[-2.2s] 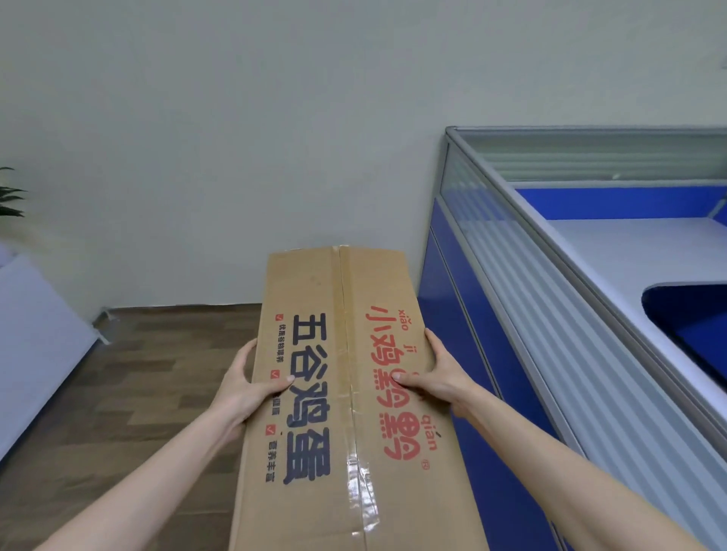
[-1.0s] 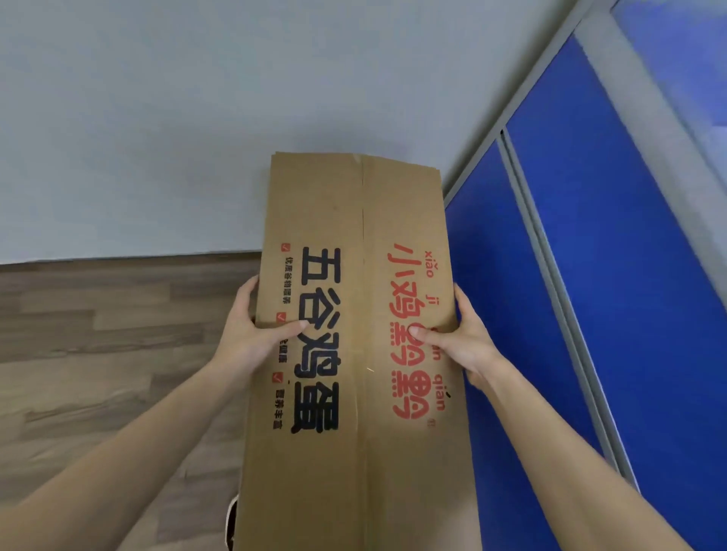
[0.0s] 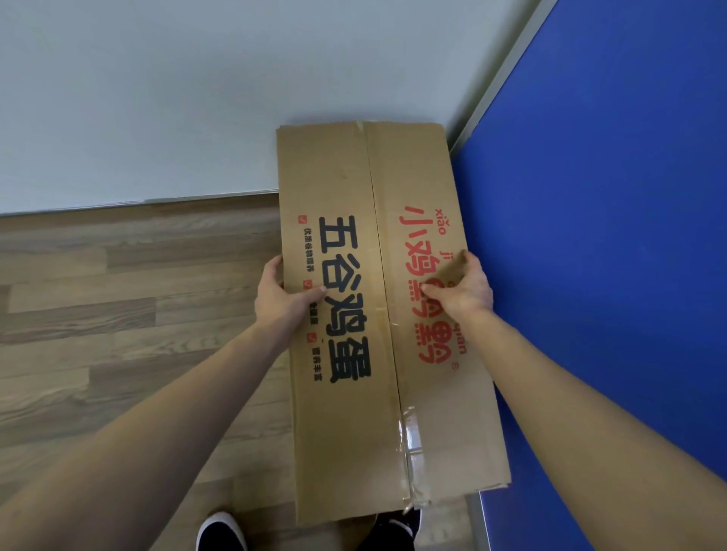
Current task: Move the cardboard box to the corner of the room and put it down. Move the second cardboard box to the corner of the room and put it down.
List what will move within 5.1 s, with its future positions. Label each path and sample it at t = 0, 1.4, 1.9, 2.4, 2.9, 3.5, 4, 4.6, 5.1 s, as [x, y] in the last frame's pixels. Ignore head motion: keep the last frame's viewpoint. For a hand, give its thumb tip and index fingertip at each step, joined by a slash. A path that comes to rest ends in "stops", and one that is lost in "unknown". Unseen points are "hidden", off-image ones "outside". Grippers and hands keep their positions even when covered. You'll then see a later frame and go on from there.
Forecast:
brown cardboard egg box: [384, 301] [408, 303] stops

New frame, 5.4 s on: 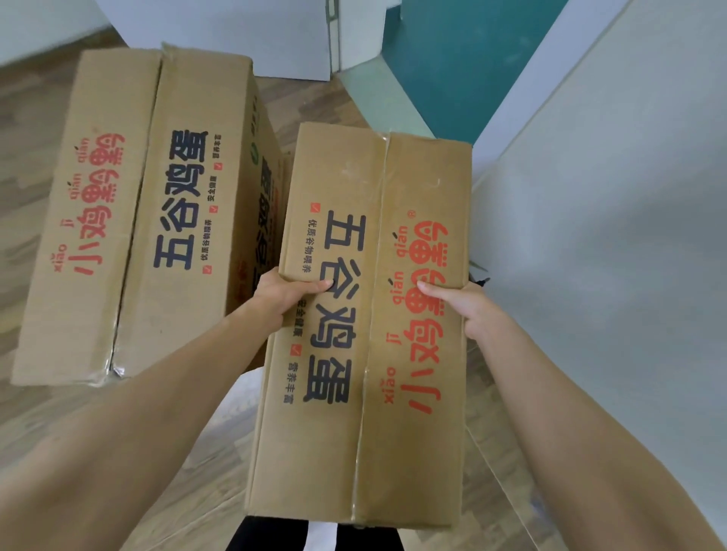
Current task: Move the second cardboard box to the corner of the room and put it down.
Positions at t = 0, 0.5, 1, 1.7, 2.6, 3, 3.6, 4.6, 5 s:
brown cardboard egg box: [369, 312] [423, 345] outside hidden hidden hidden hidden hidden hidden
left hand: [330, 286]/[304, 276] [360, 343]/[313, 271] unknown
right hand: [412, 290]/[424, 285] [551, 419]/[562, 347] unknown

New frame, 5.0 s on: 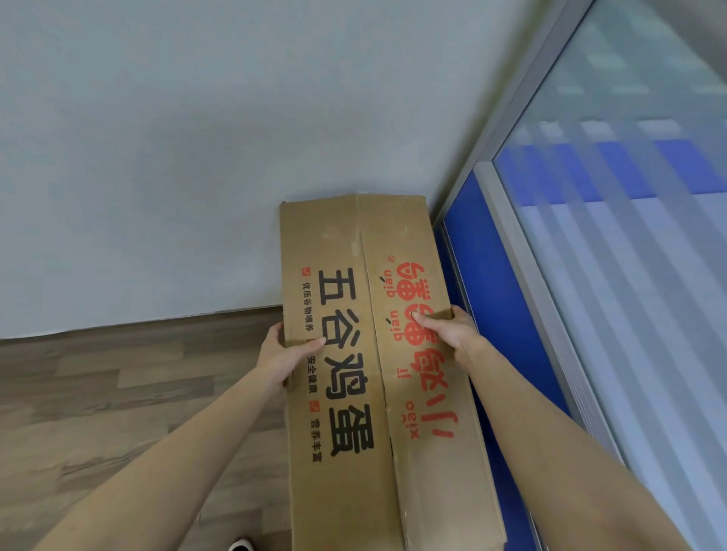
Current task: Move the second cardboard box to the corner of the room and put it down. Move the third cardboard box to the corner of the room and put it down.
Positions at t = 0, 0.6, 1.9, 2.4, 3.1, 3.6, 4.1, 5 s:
brown cardboard egg box: [379, 358] [385, 354] [380, 332] stops
left hand: [327, 343]/[289, 324] [340, 337]/[304, 317] unknown
right hand: [410, 316]/[435, 311] [410, 331]/[447, 310] outside unknown

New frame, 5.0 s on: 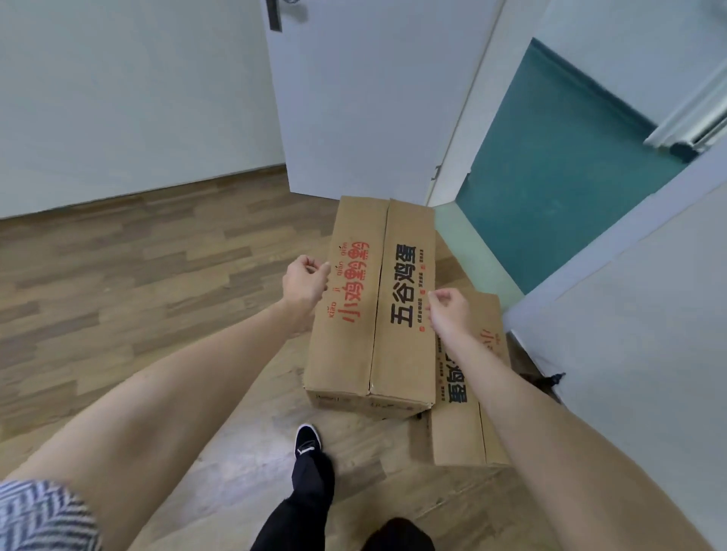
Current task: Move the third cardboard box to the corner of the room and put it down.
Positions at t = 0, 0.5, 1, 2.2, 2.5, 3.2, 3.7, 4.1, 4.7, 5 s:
brown cardboard egg box: [378, 290] [381, 297] [377, 306] [411, 249] [503, 253] hidden hidden hidden hidden hidden
left hand: [324, 264]/[321, 271] [351, 255]/[327, 254] [361, 269]/[341, 276] [398, 213]/[375, 210] [473, 212]/[444, 192] unknown
right hand: [429, 296]/[429, 298] [402, 270]/[441, 268] [401, 276]/[424, 286] [461, 229]/[476, 235] [603, 275]/[639, 272] unknown

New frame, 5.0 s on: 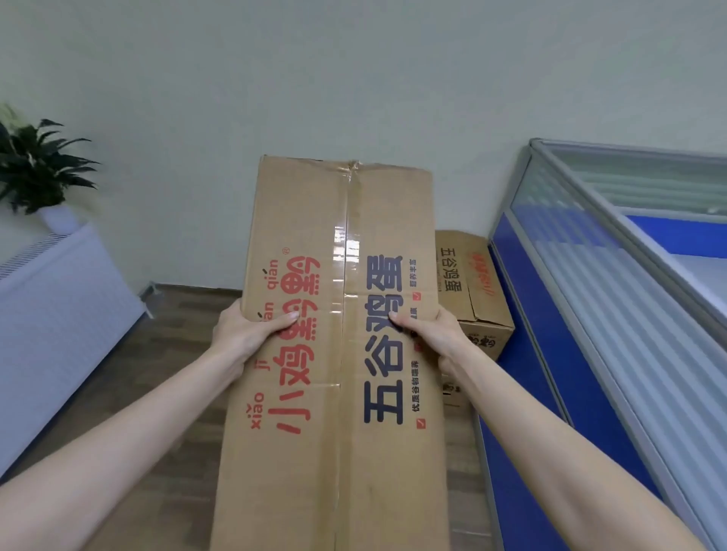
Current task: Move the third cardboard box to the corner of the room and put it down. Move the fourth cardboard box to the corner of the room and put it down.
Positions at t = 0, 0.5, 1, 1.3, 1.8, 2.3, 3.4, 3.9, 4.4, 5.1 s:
brown cardboard egg box: [343, 343] [359, 330] [369, 351] [381, 357] [389, 355] [381, 353] [381, 353] [381, 353] hidden hidden
left hand: [301, 313]/[274, 303] [320, 253]/[308, 259] [343, 286]/[333, 291] [355, 300]/[345, 304] [364, 313]/[352, 307] [361, 305]/[354, 302] [273, 234]/[274, 234] outside unknown
right hand: [388, 315]/[404, 306] [367, 257]/[377, 264] [376, 290]/[383, 296] [384, 302]/[393, 309] [390, 308]/[400, 307] [392, 305]/[398, 307] [335, 224]/[342, 230] outside/[0, 322] unknown

